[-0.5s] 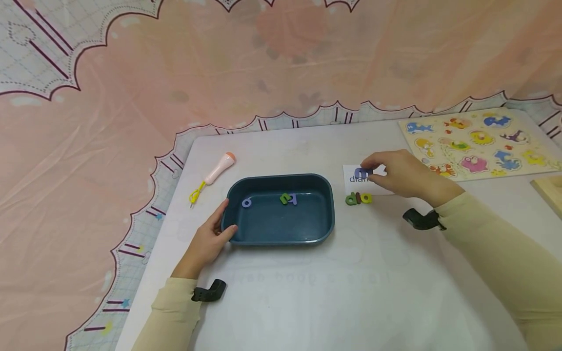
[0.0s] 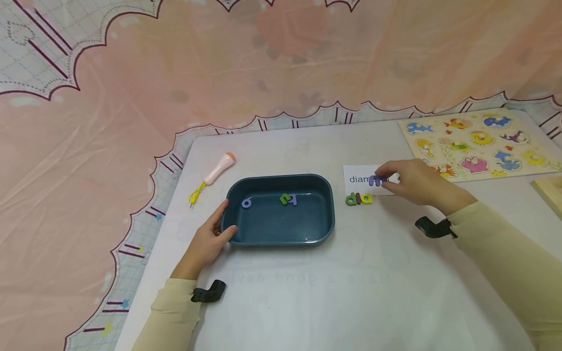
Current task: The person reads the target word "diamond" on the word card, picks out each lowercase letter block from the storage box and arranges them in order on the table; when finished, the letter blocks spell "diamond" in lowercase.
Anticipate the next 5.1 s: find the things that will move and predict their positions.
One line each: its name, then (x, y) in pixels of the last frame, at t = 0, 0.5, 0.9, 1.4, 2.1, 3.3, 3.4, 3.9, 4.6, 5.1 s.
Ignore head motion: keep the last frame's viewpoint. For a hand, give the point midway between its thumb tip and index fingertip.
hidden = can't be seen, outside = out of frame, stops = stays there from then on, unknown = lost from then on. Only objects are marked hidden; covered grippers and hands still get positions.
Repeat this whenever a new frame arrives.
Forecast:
purple letter m block: (376, 180) (381, 191) (380, 197) (380, 198) (379, 198) hidden hidden (380, 198) stops
right hand: (371, 182) (374, 190) (374, 195) (374, 198) (373, 196) (328, 183) (320, 183) (285, 191) (252, 198) (244, 206)

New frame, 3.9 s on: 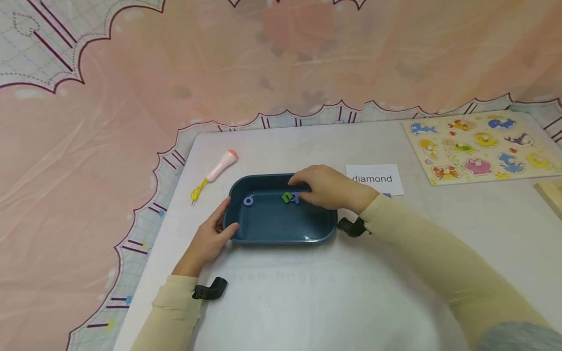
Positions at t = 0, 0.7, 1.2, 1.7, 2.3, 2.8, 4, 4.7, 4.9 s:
purple letter o block: (249, 201) (249, 201) (249, 201) (247, 201) (259, 211) (260, 213) (285, 198) (328, 187) (344, 189)
right hand: (289, 190) (255, 196) (247, 204) (246, 208) (256, 211) (253, 213) (278, 198) (322, 189) (338, 190)

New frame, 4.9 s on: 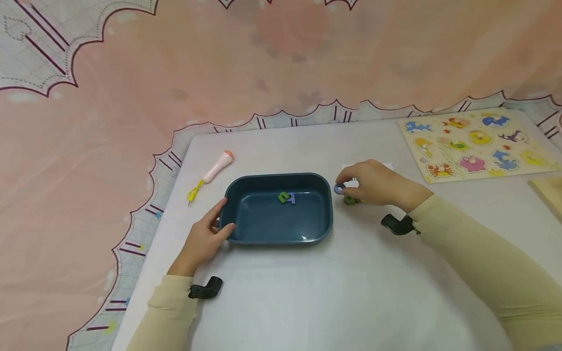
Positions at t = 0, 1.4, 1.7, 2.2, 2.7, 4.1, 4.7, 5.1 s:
purple letter o block: (339, 188) (397, 191) (396, 191) (395, 192) (392, 193) stops
right hand: (333, 190) (392, 192) (391, 192) (390, 193) (387, 193) (385, 196) stops

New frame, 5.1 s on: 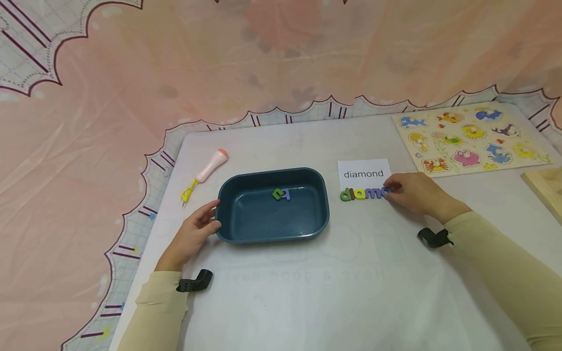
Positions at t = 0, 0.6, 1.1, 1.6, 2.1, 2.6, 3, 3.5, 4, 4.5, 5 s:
right hand: (379, 192) (377, 193) (377, 190) (364, 173) (317, 179) (284, 181) (271, 185) (266, 187) (264, 193) (264, 197) (263, 201)

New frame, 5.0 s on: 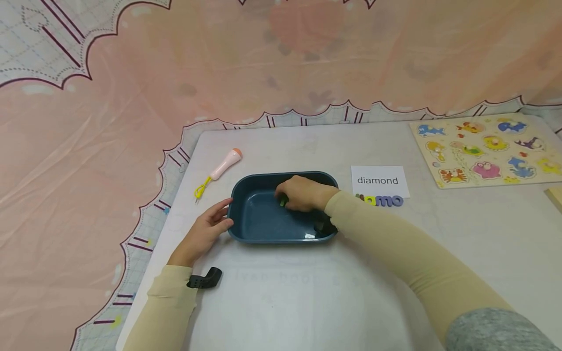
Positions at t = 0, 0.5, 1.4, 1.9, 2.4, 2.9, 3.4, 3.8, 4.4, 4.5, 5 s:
green letter n block: (283, 200) (282, 200) (297, 183) (332, 177) (384, 181) (408, 192) (410, 197) stops
right hand: (275, 201) (275, 202) (289, 185) (324, 178) (375, 182) (396, 194) (401, 197) (400, 199) (399, 199) (399, 199) (395, 188)

